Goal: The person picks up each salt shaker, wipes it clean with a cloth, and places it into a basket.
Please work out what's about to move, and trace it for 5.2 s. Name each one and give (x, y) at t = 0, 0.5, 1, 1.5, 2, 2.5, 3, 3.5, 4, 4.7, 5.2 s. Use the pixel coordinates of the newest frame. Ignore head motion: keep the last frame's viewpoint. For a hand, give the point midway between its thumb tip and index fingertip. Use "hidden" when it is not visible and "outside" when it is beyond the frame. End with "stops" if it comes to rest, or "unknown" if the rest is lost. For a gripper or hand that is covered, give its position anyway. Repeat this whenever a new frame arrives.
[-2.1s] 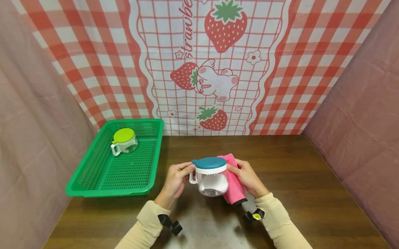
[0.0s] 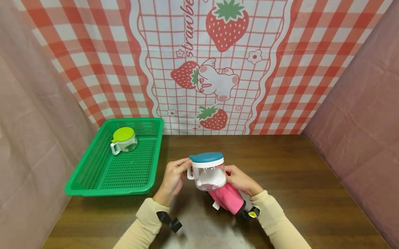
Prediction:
clear salt shaker with blue lid: (208, 172) (205, 170) (205, 169) (205, 168) (203, 165) (203, 163) (204, 162) (203, 160) (203, 159) (202, 156) (202, 156)
pink cloth: (227, 194) (230, 179) (231, 177) (232, 176) (231, 174) (230, 174) (226, 175) (220, 177) (215, 178) (217, 181) (222, 179)
left hand: (196, 160) (194, 160) (193, 160) (194, 160) (193, 158) (193, 157) (195, 156) (198, 156) (199, 154) (195, 152) (194, 152)
right hand: (220, 176) (225, 163) (227, 160) (229, 159) (229, 158) (228, 158) (224, 159) (219, 159) (215, 162) (216, 168) (221, 162)

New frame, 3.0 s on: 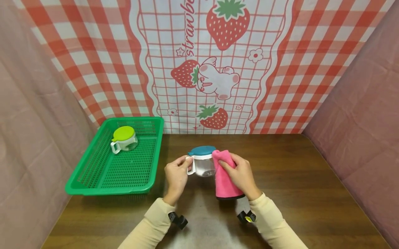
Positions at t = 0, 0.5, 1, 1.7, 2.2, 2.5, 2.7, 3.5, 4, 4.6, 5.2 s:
clear salt shaker with blue lid: (204, 161) (204, 160) (203, 159) (202, 156) (203, 155) (203, 157) (203, 158) (206, 164) (206, 167) (206, 169) (206, 172)
pink cloth: (226, 175) (220, 176) (215, 177) (217, 181) (222, 178) (224, 176) (225, 176) (231, 174) (237, 172) (239, 172) (236, 176)
left hand: (195, 156) (198, 155) (199, 154) (195, 152) (194, 152) (193, 153) (193, 154) (195, 157) (197, 159) (198, 161) (201, 163)
right hand: (224, 158) (220, 159) (215, 161) (217, 167) (222, 161) (223, 160) (224, 160) (230, 160) (232, 156) (231, 156) (227, 164)

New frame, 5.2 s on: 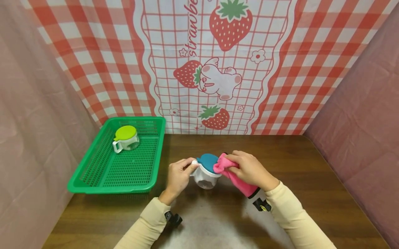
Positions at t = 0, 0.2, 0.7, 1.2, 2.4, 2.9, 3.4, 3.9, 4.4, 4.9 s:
clear salt shaker with blue lid: (207, 172) (207, 172) (208, 173) (209, 175) (216, 186) (215, 183) (210, 178) (207, 173) (203, 167) (206, 172)
pink cloth: (238, 176) (237, 177) (236, 178) (235, 179) (239, 178) (242, 180) (244, 181) (242, 183) (242, 183) (246, 178)
left hand: (202, 163) (203, 163) (204, 164) (206, 166) (213, 172) (211, 171) (206, 166) (201, 163) (193, 159) (197, 161)

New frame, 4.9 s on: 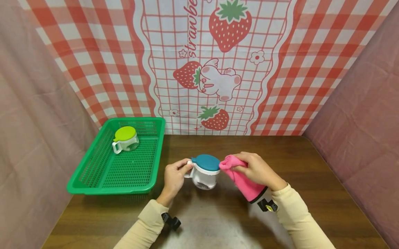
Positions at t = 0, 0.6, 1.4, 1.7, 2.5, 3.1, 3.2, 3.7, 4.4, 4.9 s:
clear salt shaker with blue lid: (205, 172) (208, 174) (208, 175) (211, 178) (216, 184) (213, 177) (211, 176) (205, 170) (206, 170) (208, 173)
pink cloth: (245, 179) (244, 180) (237, 180) (236, 179) (239, 176) (244, 174) (244, 174) (241, 177) (238, 177) (234, 178)
left hand: (197, 162) (202, 164) (204, 165) (207, 167) (211, 172) (204, 165) (203, 164) (197, 160) (199, 161) (204, 163)
right hand: (233, 164) (230, 166) (225, 167) (225, 167) (225, 161) (232, 162) (232, 162) (230, 165) (226, 164) (223, 167)

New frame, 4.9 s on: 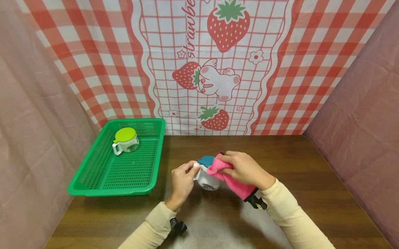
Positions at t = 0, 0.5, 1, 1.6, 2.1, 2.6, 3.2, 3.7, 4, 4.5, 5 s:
clear salt shaker with blue lid: (208, 173) (213, 177) (216, 182) (215, 179) (211, 175) (208, 172) (205, 170) (203, 168) (202, 167) (200, 166) (199, 165)
pink cloth: (234, 178) (234, 176) (236, 173) (241, 171) (243, 172) (240, 171) (235, 174) (227, 173) (224, 174) (222, 178) (226, 184)
left hand: (204, 164) (209, 167) (212, 170) (208, 167) (204, 164) (199, 162) (196, 160) (195, 159) (193, 159) (192, 158) (189, 159)
right hand: (223, 167) (224, 165) (224, 159) (229, 159) (232, 159) (230, 159) (224, 160) (219, 161) (218, 163) (217, 169) (219, 174)

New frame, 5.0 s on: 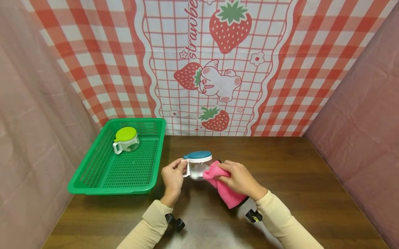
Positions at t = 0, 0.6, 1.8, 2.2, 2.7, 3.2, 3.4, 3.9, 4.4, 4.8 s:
clear salt shaker with blue lid: (199, 165) (199, 168) (197, 164) (190, 158) (182, 153) (171, 146) (166, 143) (156, 135) (145, 130) (141, 129)
pink cloth: (226, 185) (234, 186) (249, 184) (252, 185) (254, 186) (256, 186) (257, 186) (259, 186) stops
left hand: (190, 159) (190, 161) (188, 156) (179, 151) (170, 146) (160, 138) (155, 136) (145, 129) (136, 125) (132, 124)
right hand: (219, 174) (224, 171) (240, 168) (243, 170) (244, 170) (246, 171) (247, 172) (250, 172) (251, 171) (253, 170)

